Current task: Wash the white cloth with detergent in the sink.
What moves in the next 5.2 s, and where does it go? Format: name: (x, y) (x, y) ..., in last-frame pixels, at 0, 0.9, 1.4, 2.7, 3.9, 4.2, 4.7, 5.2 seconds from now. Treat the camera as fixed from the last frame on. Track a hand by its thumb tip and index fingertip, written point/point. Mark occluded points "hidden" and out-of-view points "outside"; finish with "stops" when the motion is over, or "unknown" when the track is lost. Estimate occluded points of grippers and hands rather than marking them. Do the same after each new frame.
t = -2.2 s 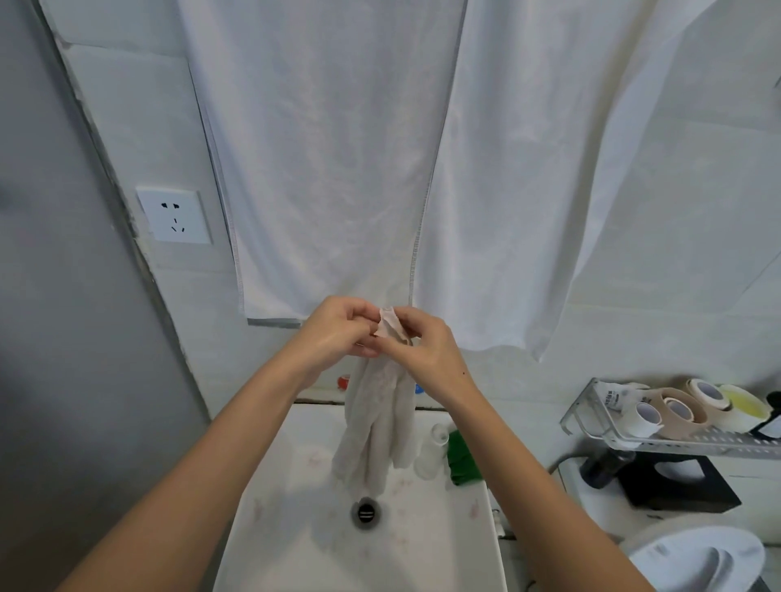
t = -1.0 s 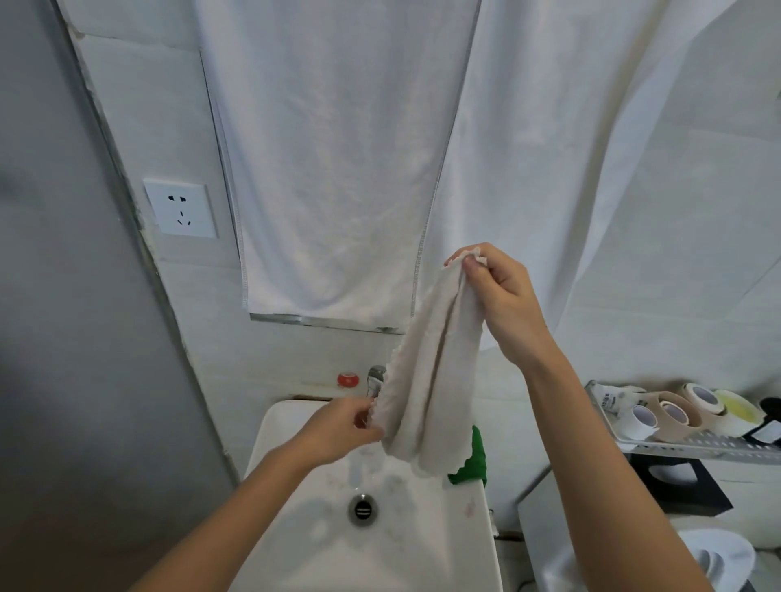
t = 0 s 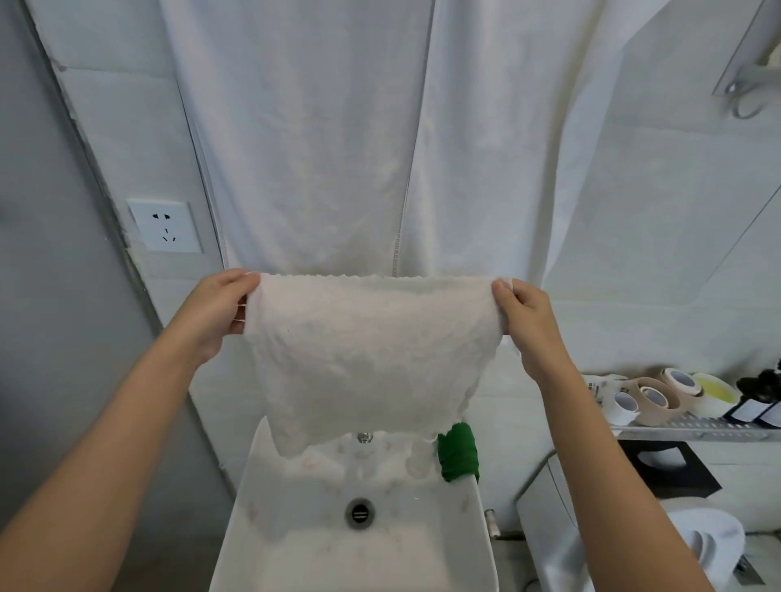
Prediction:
white cloth: (371, 354) (361, 421) (363, 416) (368, 376) (348, 410) (339, 404) (353, 430) (356, 416)
left hand: (261, 275)/(273, 285) (362, 333)/(373, 336) (350, 350)/(377, 321) (328, 314)/(333, 322) (319, 357)/(323, 311) (299, 356)/(324, 334) (314, 369)/(311, 356) (298, 385)/(315, 347)
right hand: (495, 278)/(502, 314) (374, 326)/(379, 353) (368, 330)/(372, 345) (418, 307)/(414, 320) (393, 377)/(383, 327) (390, 369)/(367, 346) (379, 377)/(382, 348) (394, 380)/(396, 326)

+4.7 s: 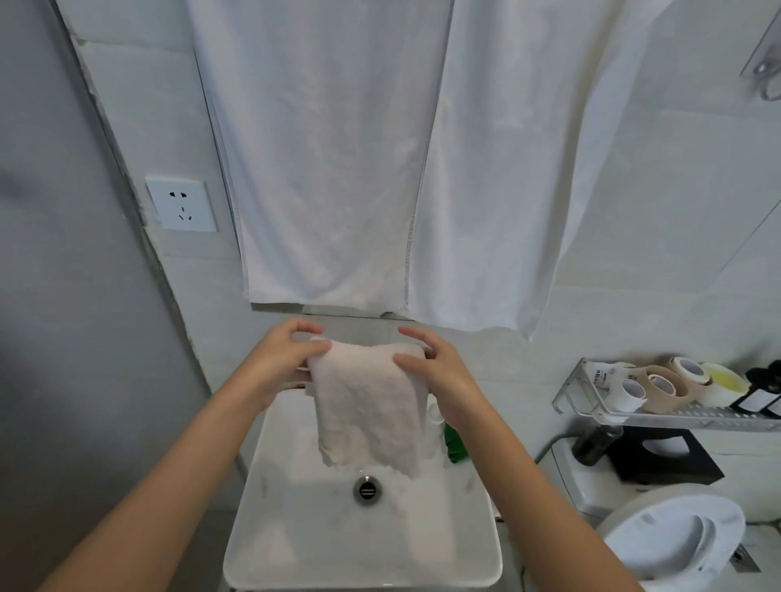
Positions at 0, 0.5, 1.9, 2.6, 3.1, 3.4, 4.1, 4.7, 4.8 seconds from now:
white cloth: (367, 405) (371, 392) (398, 409) (481, 466) (479, 452) (475, 450) (472, 461) (463, 459) (463, 458)
left hand: (330, 346)/(327, 333) (314, 361)/(331, 325) (376, 395)/(380, 377) (466, 463)/(449, 444) (457, 444)/(446, 444) (457, 463)/(450, 451) (464, 480)/(456, 466) (453, 490)/(452, 488) (454, 486)/(457, 490)
right hand: (393, 356)/(396, 328) (409, 359)/(411, 306) (436, 403)/(430, 384) (501, 447)/(509, 436) (501, 434)/(507, 427) (485, 434)/(496, 427) (460, 462)/(455, 447) (467, 444)/(464, 424) (468, 446)/(465, 426)

